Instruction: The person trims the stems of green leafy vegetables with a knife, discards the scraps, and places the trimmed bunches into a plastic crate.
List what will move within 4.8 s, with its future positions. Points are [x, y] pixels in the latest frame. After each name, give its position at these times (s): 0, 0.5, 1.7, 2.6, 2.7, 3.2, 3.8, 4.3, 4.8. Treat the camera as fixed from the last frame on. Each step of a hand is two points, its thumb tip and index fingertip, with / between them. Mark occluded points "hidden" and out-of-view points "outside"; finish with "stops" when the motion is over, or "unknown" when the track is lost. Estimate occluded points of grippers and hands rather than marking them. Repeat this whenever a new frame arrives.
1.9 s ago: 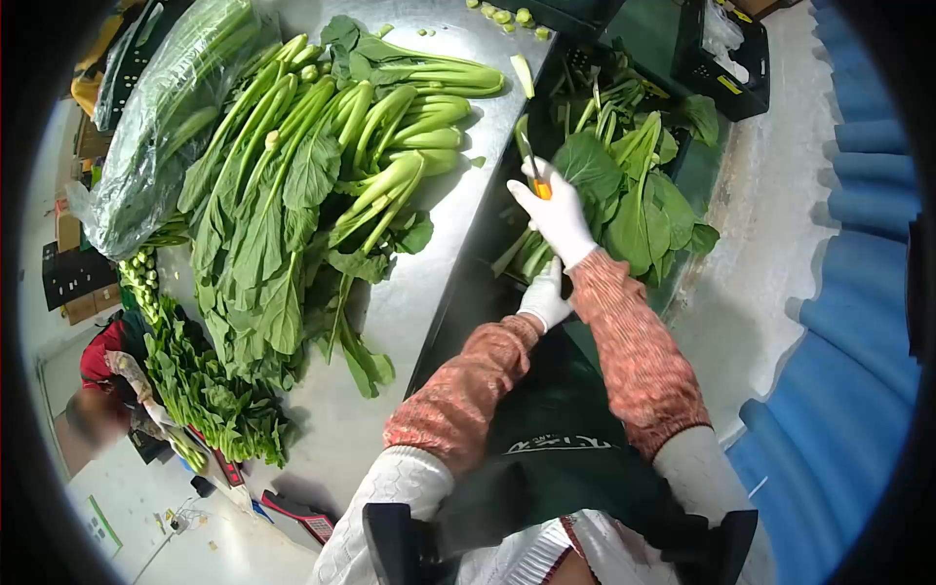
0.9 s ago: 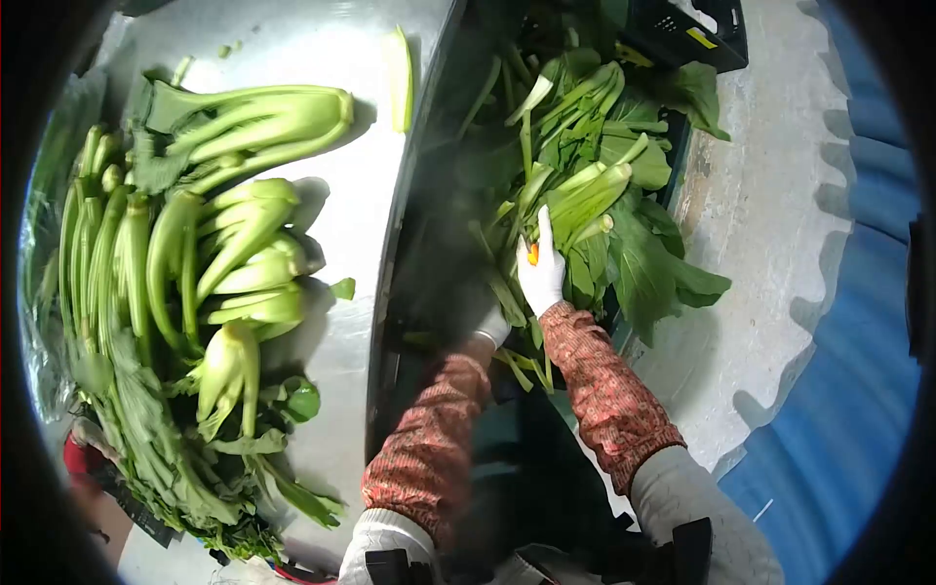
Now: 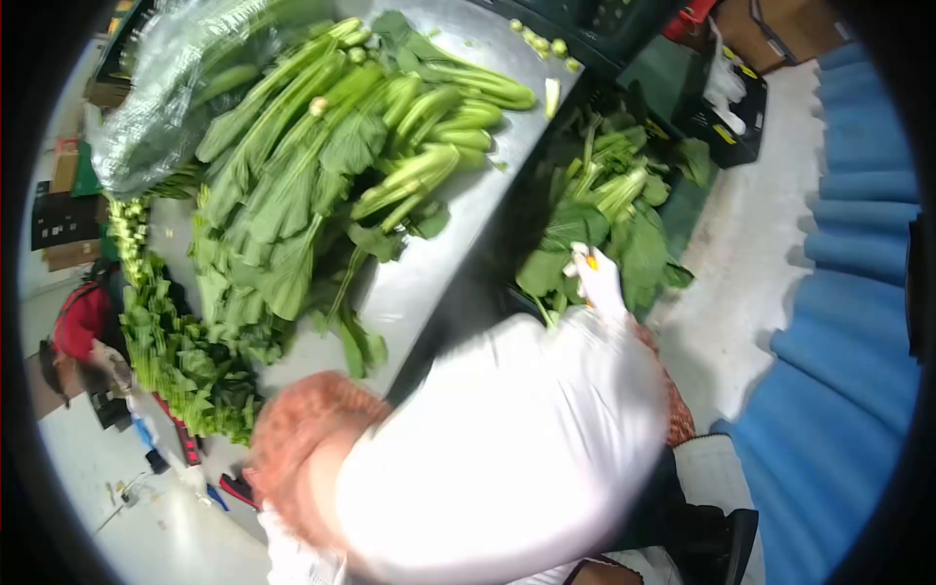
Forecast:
orange-handled knife: [591, 260] [493, 144] [270, 71] [632, 145] [644, 149] [595, 184] [496, 89] [631, 161] [619, 181]
thick-stemmed leafy green: hidden hidden [281, 171] [522, 206] [573, 214] [563, 229] hidden hidden hidden
long-stalked leafy green: hidden hidden hidden hidden hidden [324, 151] [283, 158] [480, 219] [567, 261]
left hand: [606, 415]/[623, 345] [339, 485]/[306, 436] [233, 157]/[199, 121] [564, 159]/[577, 162] [612, 195]/[607, 148] [324, 147]/[293, 125] [309, 207]/[288, 175] [441, 239]/[430, 224] [439, 233]/[441, 213]
right hand: [577, 255]/[572, 248] [465, 146]/[461, 139] [252, 103]/[265, 87] [588, 144]/[572, 127] [597, 148]/[590, 125] [573, 184]/[577, 176] [445, 80]/[450, 102] [591, 139]/[584, 139] [602, 179]/[618, 164]

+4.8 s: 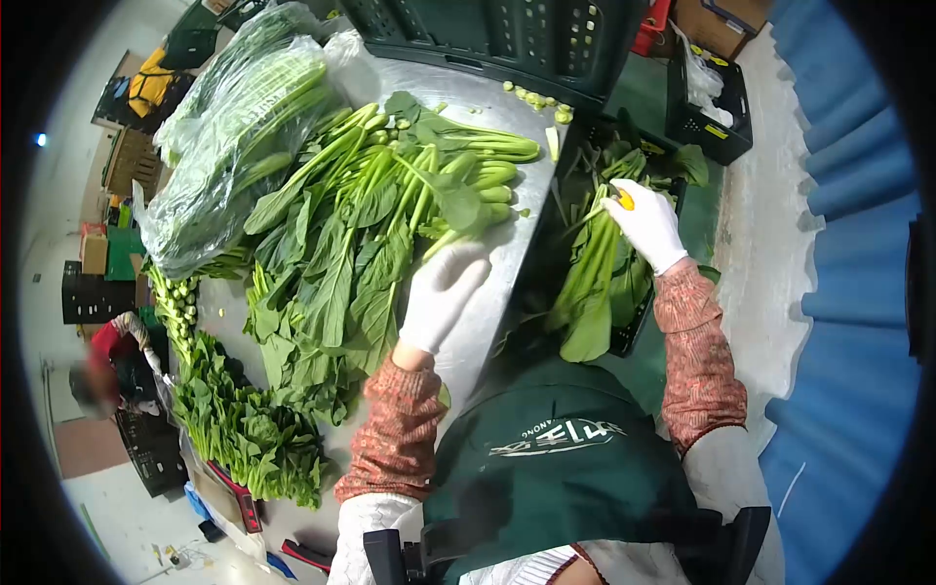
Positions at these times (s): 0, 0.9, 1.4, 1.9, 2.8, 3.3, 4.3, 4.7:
orange-handled knife: [622, 197] [549, 177] [451, 130] [552, 237] [565, 244] [559, 239] [483, 258] [572, 201]
long-stalked leafy green: [592, 271] [515, 247] [515, 247] hidden hidden hidden hidden hidden
pale-stemmed leafy green: hidden [396, 218] [390, 219] [481, 241] [487, 280] [492, 283] [350, 322] [377, 336]
left hand: [485, 268]/[484, 253] [444, 271]/[437, 253] [408, 260]/[377, 230] [501, 252]/[485, 222] [522, 296]/[513, 266] [521, 306]/[536, 279] [369, 309]/[370, 309] [401, 322]/[401, 316]
right hand: [607, 200]/[617, 184] [533, 177]/[537, 164] [422, 151]/[439, 154] [545, 238]/[537, 211] [535, 266]/[518, 239] [520, 277]/[512, 258] [468, 269]/[479, 240] [556, 212]/[561, 186]

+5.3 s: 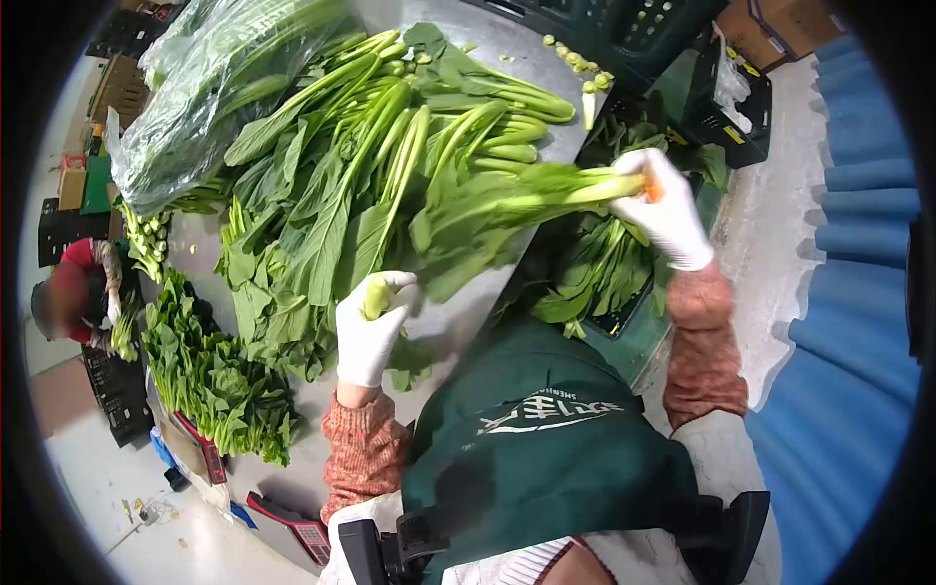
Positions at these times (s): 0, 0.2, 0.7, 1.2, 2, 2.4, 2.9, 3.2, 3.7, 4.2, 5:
orange-handled knife: [651, 186] [721, 175] [731, 236] [690, 234] [690, 157] [649, 166] [633, 179] [576, 157] [378, 126] [473, 137] [659, 200]
pale-stemmed leafy green: [380, 304] [404, 280] [624, 256] [531, 250] [564, 222] [559, 204] [473, 220] [425, 262] [336, 319] [283, 326] [327, 276]
light green leafy vegetable: [526, 202] [603, 178] [699, 247] [594, 272] [685, 274] [595, 267] [500, 256] [450, 278] [356, 321] [305, 318] [361, 265]
broad-leaved green vegetable: [348, 183] [348, 183] [348, 183] [348, 183] [348, 183] [348, 183] [348, 183] [348, 183] [333, 172] [385, 194] [606, 233]
single long leaf stalk: hidden hidden hidden hidden [602, 276] [660, 310] [583, 250] [583, 250] hidden hidden hidden
left hand: [407, 295]/[407, 281] [440, 276]/[440, 260] [635, 252]/[662, 191] [588, 268]/[587, 234] [606, 173]/[613, 168] [607, 206]/[607, 189] [464, 165]/[497, 161] [408, 216]/[420, 203] [337, 287]/[342, 272] [287, 288]/[283, 272] [284, 236]/[299, 211]
right hand: [617, 199]/[623, 173] [688, 186]/[698, 163] [679, 248]/[689, 195] [680, 223]/[680, 168] [650, 165]/[646, 154] [616, 168]/[612, 177] [611, 182]/[624, 165] [556, 163]/[558, 153] [358, 138]/[375, 113] [439, 147]/[440, 139] [638, 201]/[630, 187]

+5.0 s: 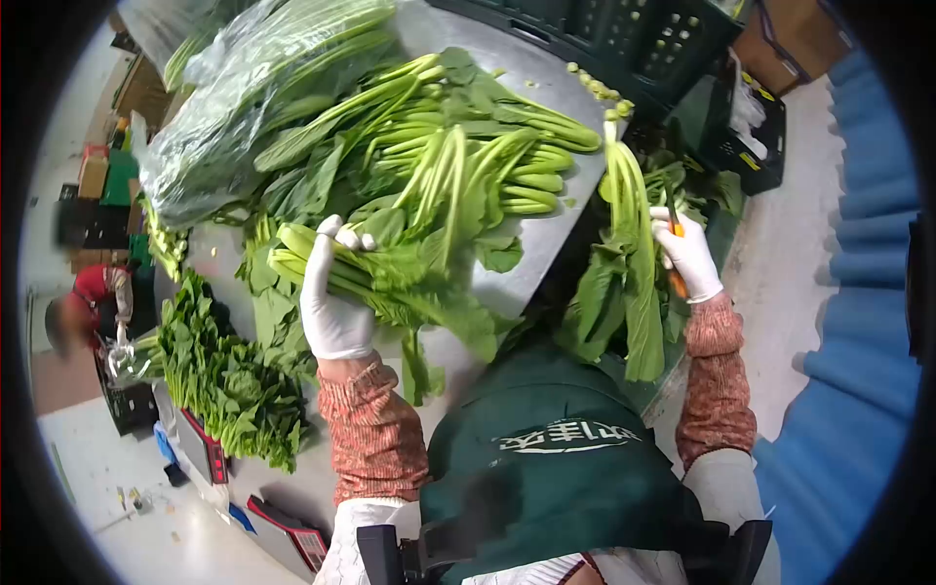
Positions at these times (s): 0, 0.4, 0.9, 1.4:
orange-handled knife: [676, 227] [582, 198] [467, 153] [449, 219]
pale-stemmed leafy green: [358, 285] [349, 286] [308, 331] [313, 330]
light green leafy vegetable: [392, 278] [382, 283] [332, 325] [339, 323]
broad-leaved green vegetable: [626, 256] [504, 305] stops
slender-stalked leafy green: [439, 190] [439, 190] [417, 218] [412, 218]
left hand: [319, 243]/[334, 221] [282, 273]/[296, 249] [277, 304]/[283, 286] [290, 302]/[295, 283]
right hand: [656, 227]/[649, 214] [560, 199]/[557, 189] [457, 167]/[471, 159] [451, 223]/[429, 176]

